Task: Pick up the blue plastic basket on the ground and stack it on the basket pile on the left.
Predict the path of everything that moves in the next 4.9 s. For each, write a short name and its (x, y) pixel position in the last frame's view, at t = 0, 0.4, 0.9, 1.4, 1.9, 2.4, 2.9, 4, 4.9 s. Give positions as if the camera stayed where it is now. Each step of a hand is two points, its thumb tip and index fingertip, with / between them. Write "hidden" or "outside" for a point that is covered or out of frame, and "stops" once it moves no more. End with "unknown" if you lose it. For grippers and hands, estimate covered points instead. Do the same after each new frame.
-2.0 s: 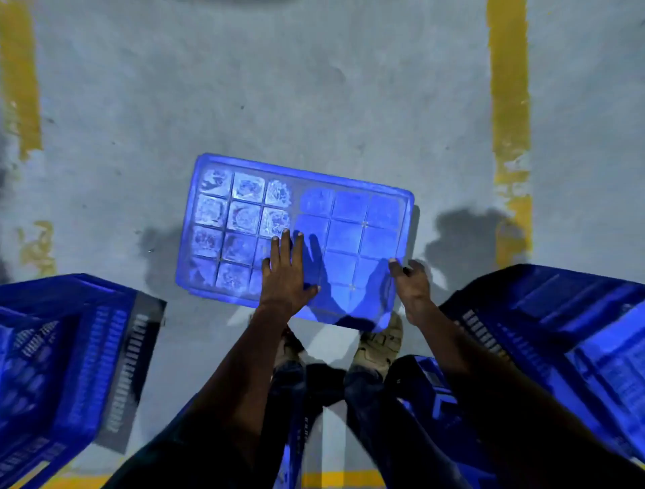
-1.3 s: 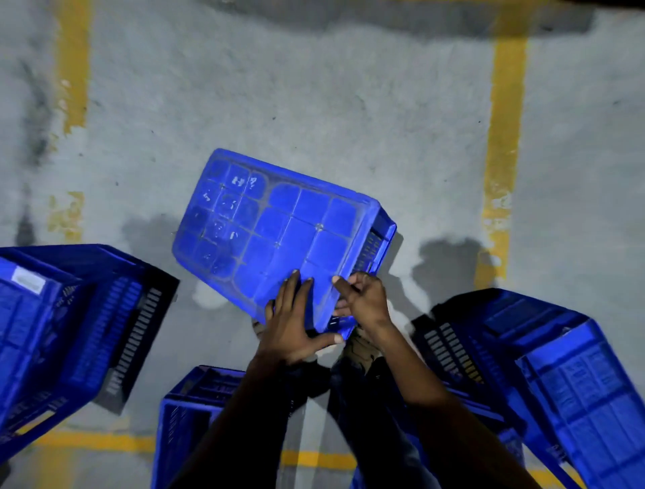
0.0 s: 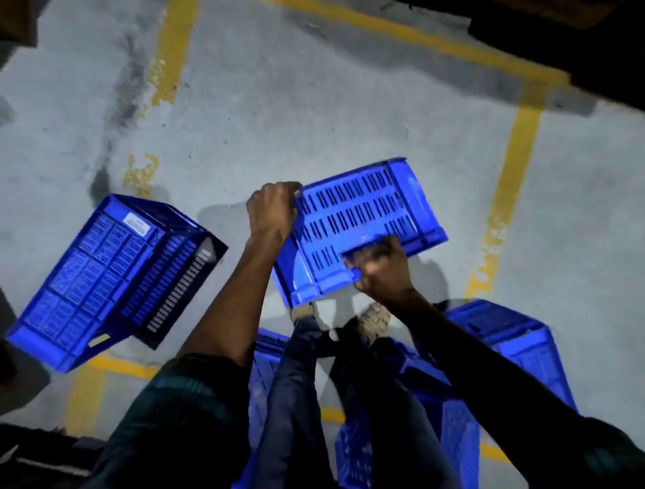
blue plastic basket with solid bottom: (353, 232) (425, 261) (454, 269) (499, 254) (540, 201) (503, 64) (479, 25) (416, 81) (405, 68)
left hand: (286, 198)/(294, 199) (374, 190)/(383, 165) (373, 285)/(338, 238) (371, 264)/(259, 230) (340, 118)/(323, 143) outside outside (377, 30)/(361, 28) outside
right hand: (355, 258)/(361, 263) (433, 284)/(439, 265) outside outside outside outside outside (493, 65)/(495, 70) (583, 17)/(604, 19)

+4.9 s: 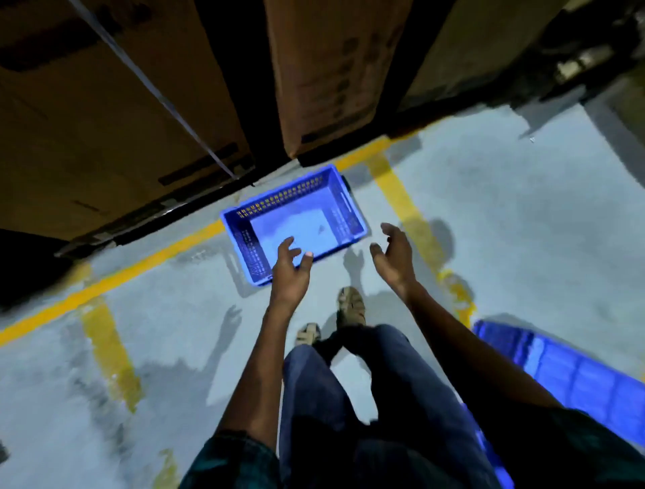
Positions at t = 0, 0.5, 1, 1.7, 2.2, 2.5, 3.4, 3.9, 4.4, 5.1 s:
blue plastic basket with lattice bottom: (574, 378) (574, 378) (574, 378) (574, 378) (592, 395) (597, 387) (634, 338) outside (589, 369) (423, 372)
left hand: (311, 260)/(298, 246) (414, 371)/(411, 351) outside/(613, 481) (628, 427)/(613, 407) (542, 392)/(541, 364) (554, 398)/(549, 362) (596, 344)/(595, 324) outside outside outside/(257, 488)
right hand: (379, 255)/(389, 237) (527, 438)/(548, 419) outside outside/(636, 476) (567, 410)/(550, 411) (570, 396)/(566, 394) outside outside outside (571, 356)/(575, 356)

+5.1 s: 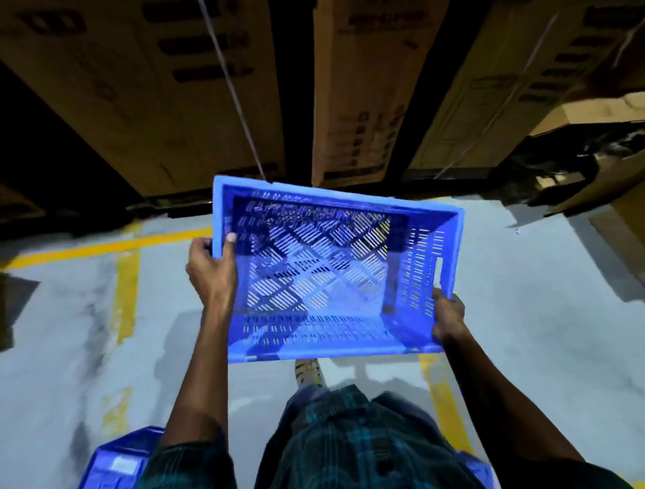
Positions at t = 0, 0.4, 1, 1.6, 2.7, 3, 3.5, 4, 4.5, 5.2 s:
blue plastic basket with lattice bottom: (333, 270) (316, 246) (315, 211) (306, 216) (308, 222) (308, 222) (309, 219) (308, 222) (308, 219) (303, 219)
left hand: (226, 233)/(218, 247) (210, 217)/(213, 228) (238, 196)/(238, 212) (257, 208)/(254, 209) (257, 231)/(254, 235) (259, 232)/(253, 235) (262, 243)/(258, 247) (262, 244)/(254, 248) (291, 238)/(275, 235) (326, 248)/(330, 242)
right hand: (431, 290)/(433, 290) (411, 247)/(411, 256) (381, 196)/(381, 200) (353, 210)/(355, 212) (360, 228)/(363, 221) (355, 238)/(369, 221) (363, 229)/(367, 221) (364, 236)/(370, 220) (347, 238)/(360, 229) (377, 289)/(400, 286)

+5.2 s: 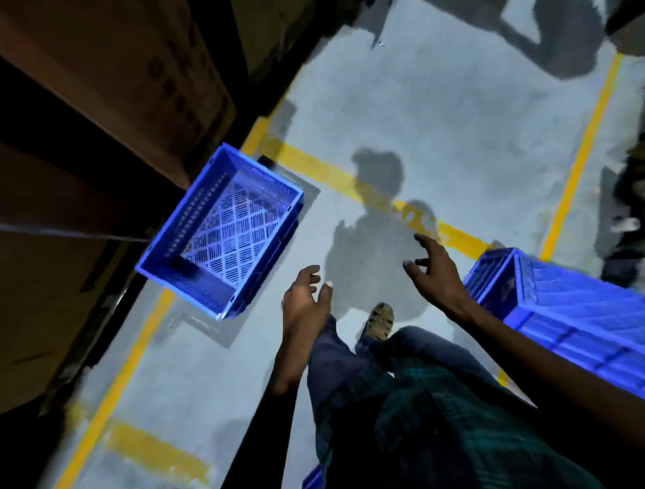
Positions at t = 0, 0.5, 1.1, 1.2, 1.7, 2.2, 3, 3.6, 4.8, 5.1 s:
blue plastic basket with lattice bottom: (579, 328) (579, 328) (579, 328) (579, 328) (579, 328) (596, 327) (595, 338) (600, 311) (551, 278) (560, 275)
left hand: (328, 282)/(319, 268) (569, 308)/(563, 288) outside outside outside (613, 351)/(611, 331) (627, 305)/(615, 297) outside outside outside
right hand: (405, 262)/(416, 234) (627, 351)/(634, 338) outside outside outside (632, 382)/(609, 382) outside/(620, 373) outside outside outside

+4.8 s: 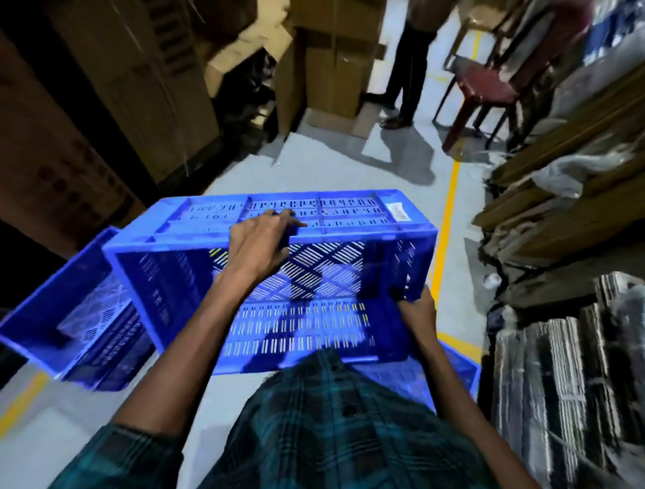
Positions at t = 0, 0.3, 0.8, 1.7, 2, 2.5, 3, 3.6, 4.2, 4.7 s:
blue plastic basket with lattice bottom: (277, 277) (261, 269) (195, 298) (57, 322) (52, 298) (45, 288) (34, 266) (53, 274) (56, 277) (44, 268)
left hand: (278, 245)/(299, 221) (251, 226)/(267, 195) (104, 293)/(53, 271) outside outside outside outside outside outside outside
right hand: (395, 297)/(403, 290) (388, 253)/(389, 269) (260, 232)/(279, 238) (96, 234)/(124, 247) (84, 205)/(110, 216) (81, 204)/(99, 213) (85, 205)/(90, 205) (102, 216)/(108, 224) (111, 226)/(122, 228) (98, 217)/(103, 221)

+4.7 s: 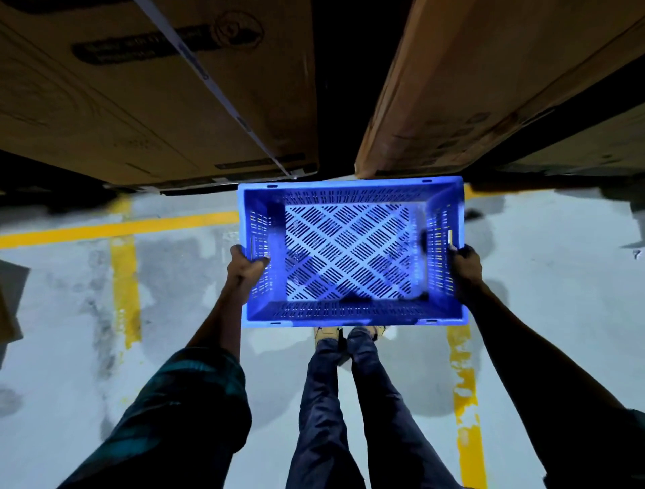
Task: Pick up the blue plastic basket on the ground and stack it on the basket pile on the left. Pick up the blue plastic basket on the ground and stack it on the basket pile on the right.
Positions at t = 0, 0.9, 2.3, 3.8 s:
blue plastic basket with lattice bottom: (353, 252) (348, 252) outside hidden
left hand: (265, 261)/(248, 255) (279, 285)/(243, 269) outside outside
right hand: (451, 251)/(447, 255) (419, 276)/(464, 258) outside outside

